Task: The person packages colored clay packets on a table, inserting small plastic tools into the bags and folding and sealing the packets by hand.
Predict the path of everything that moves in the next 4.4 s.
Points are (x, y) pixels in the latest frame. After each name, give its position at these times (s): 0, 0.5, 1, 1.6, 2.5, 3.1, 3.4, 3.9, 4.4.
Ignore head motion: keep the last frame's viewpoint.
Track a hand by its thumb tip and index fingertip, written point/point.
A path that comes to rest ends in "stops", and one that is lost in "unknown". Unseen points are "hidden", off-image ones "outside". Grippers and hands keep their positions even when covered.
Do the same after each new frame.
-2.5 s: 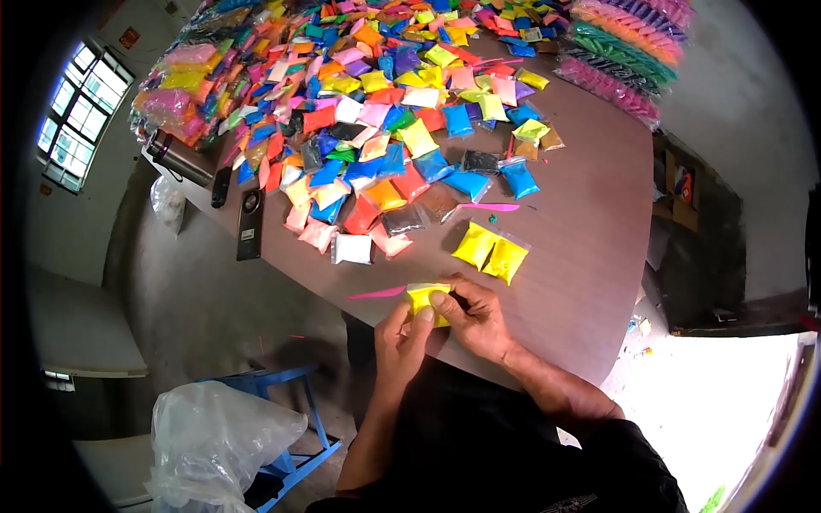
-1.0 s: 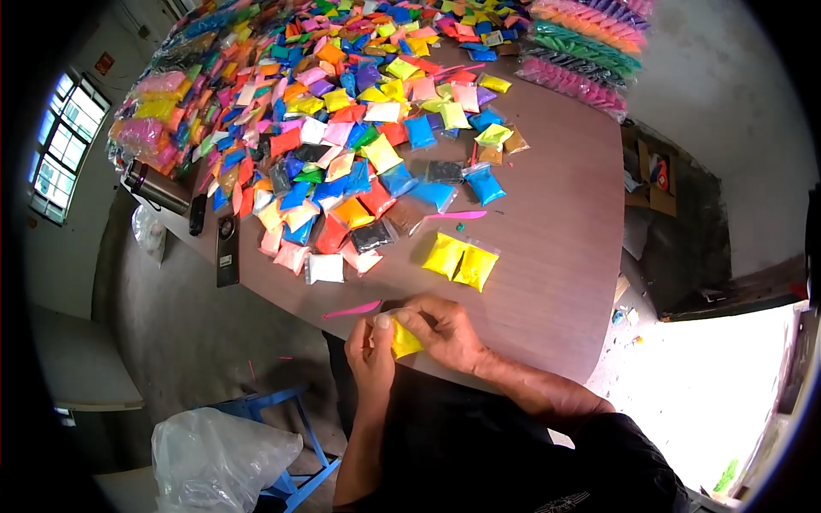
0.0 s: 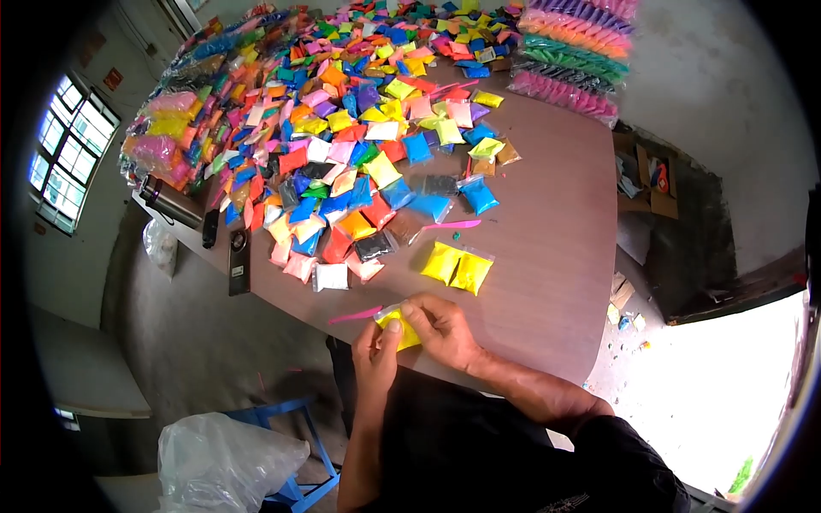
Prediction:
left hand: (390, 321)/(395, 318) (400, 327)/(401, 320) (401, 324)/(401, 325) (393, 328)/(397, 321) (388, 326)/(391, 331) (373, 325)/(380, 334) (358, 319)/(367, 329) (387, 326)/(391, 326) (393, 329)/(396, 315)

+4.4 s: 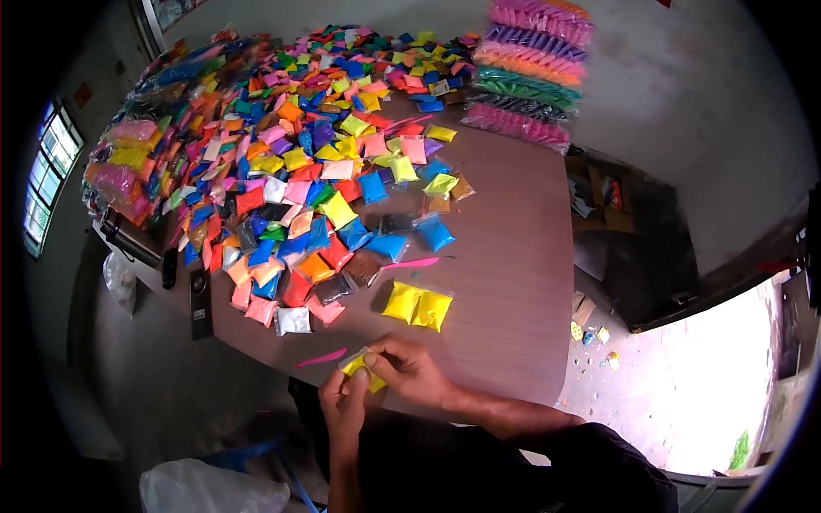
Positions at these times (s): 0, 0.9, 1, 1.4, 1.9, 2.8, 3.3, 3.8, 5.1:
yellow clay packet: (363, 369) (361, 356) (367, 351) (371, 354) (368, 365) (364, 370) (365, 366) (365, 365) (377, 352)
left hand: (361, 370)/(362, 357) (384, 368)/(362, 351) (393, 370)/(365, 349) (373, 369)/(364, 350) (364, 368)/(363, 362) (349, 364)/(353, 359) (356, 366)/(360, 360) (365, 369)/(365, 357) (376, 367)/(370, 364)
right hand: (369, 362)/(366, 357) (364, 372)/(369, 342) (367, 371)/(373, 341) (385, 349)/(378, 356) (372, 357)/(367, 351) (367, 365)/(362, 355) (367, 360)/(363, 350) (371, 359)/(365, 353) (380, 350)/(373, 342)

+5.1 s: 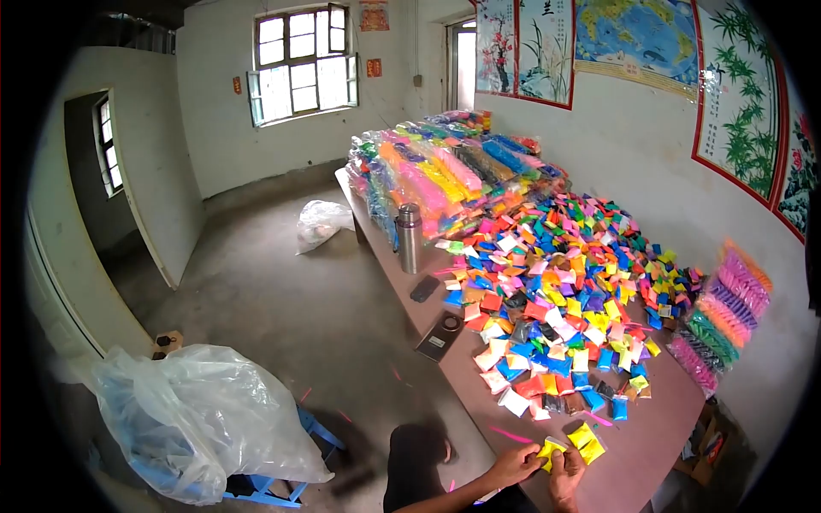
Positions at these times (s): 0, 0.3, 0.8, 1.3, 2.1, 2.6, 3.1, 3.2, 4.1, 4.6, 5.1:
left hand: (544, 460)/(536, 457) (546, 458)/(543, 452) (546, 457)/(544, 453) (540, 457)/(542, 452) (547, 455)/(547, 456) (558, 455)/(556, 458) (562, 457)/(562, 458) (560, 459)/(560, 459) (556, 471)/(553, 469) (554, 469)/(554, 465) (551, 465)/(549, 466)
right hand: (557, 452)/(555, 446) (574, 450)/(566, 438) (562, 456)/(565, 447) (553, 453)/(550, 452) (557, 463)/(557, 458) (563, 466)/(564, 460) (565, 467)/(570, 457) (568, 466)/(573, 456) (570, 464)/(567, 460) (562, 466)/(563, 461) (563, 467)/(562, 464)

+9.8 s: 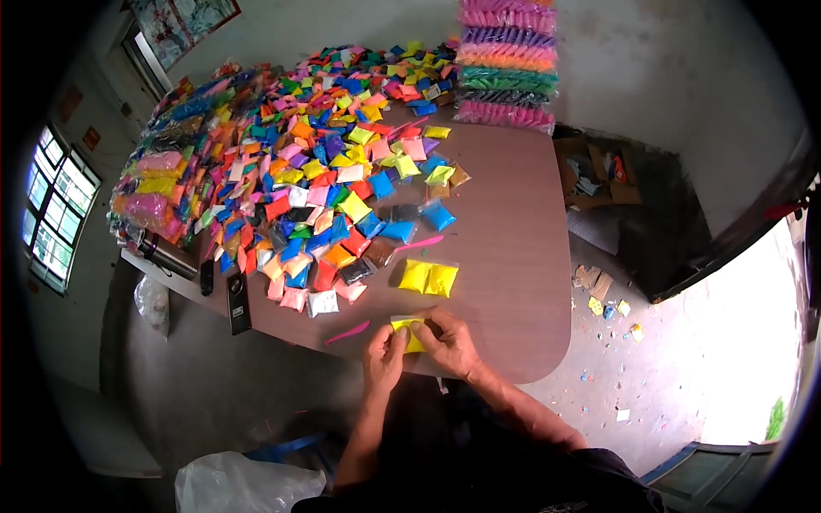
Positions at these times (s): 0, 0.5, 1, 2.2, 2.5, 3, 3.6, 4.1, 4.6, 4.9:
left hand: (404, 330)/(405, 330) (403, 330)/(404, 327) (402, 332)/(404, 329) (404, 332)/(405, 329) (399, 328)/(403, 326) (407, 332)/(407, 331) (346, 337)/(338, 328) (347, 337)/(345, 332) stops
right hand: (416, 326)/(414, 318) (412, 324)/(410, 316) (413, 323)/(414, 314) (411, 330)/(412, 320) (412, 332)/(411, 322) (415, 327)/(414, 324) (421, 331)/(424, 319) (435, 357)/(428, 338) (445, 359)/(434, 346) (445, 360)/(434, 344)

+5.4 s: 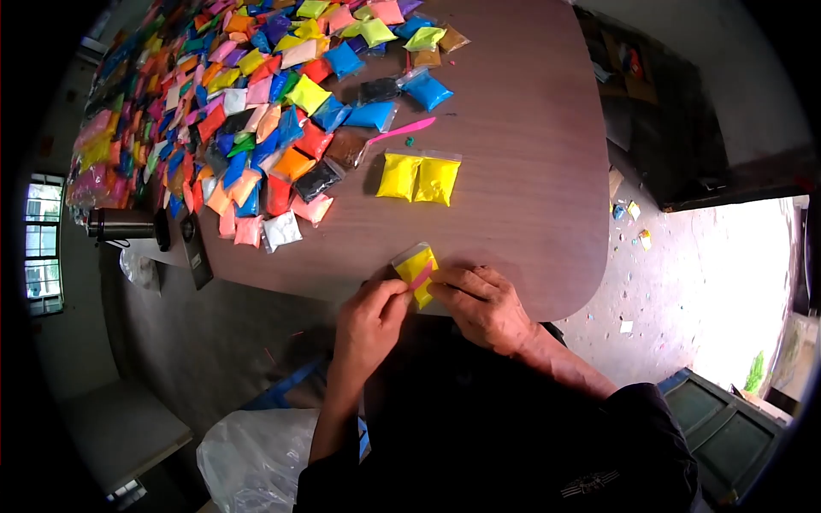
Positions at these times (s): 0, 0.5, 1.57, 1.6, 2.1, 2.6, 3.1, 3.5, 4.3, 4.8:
pink plastic clay knife: (413, 285) (417, 274) (402, 251) (403, 252) (386, 265) (392, 273) (419, 262) (408, 261) (401, 286) (404, 298)
left hand: (402, 293)/(400, 287) (405, 282)/(403, 277) (393, 258)/(393, 253) (391, 258)/(391, 254) (378, 272)/(375, 268) (385, 277)/(380, 273) (407, 265)/(407, 259) (399, 267)/(396, 265) (397, 293)/(391, 290) (401, 306)/(396, 302)
right hand: (454, 302)/(435, 287) (454, 302)/(436, 289) (454, 303)/(436, 289) (454, 303)/(436, 289) (451, 301)/(435, 288) (445, 303)/(433, 289) (447, 302)/(434, 289) (447, 301)/(434, 287) (438, 285)/(426, 268) (430, 287)/(421, 266)

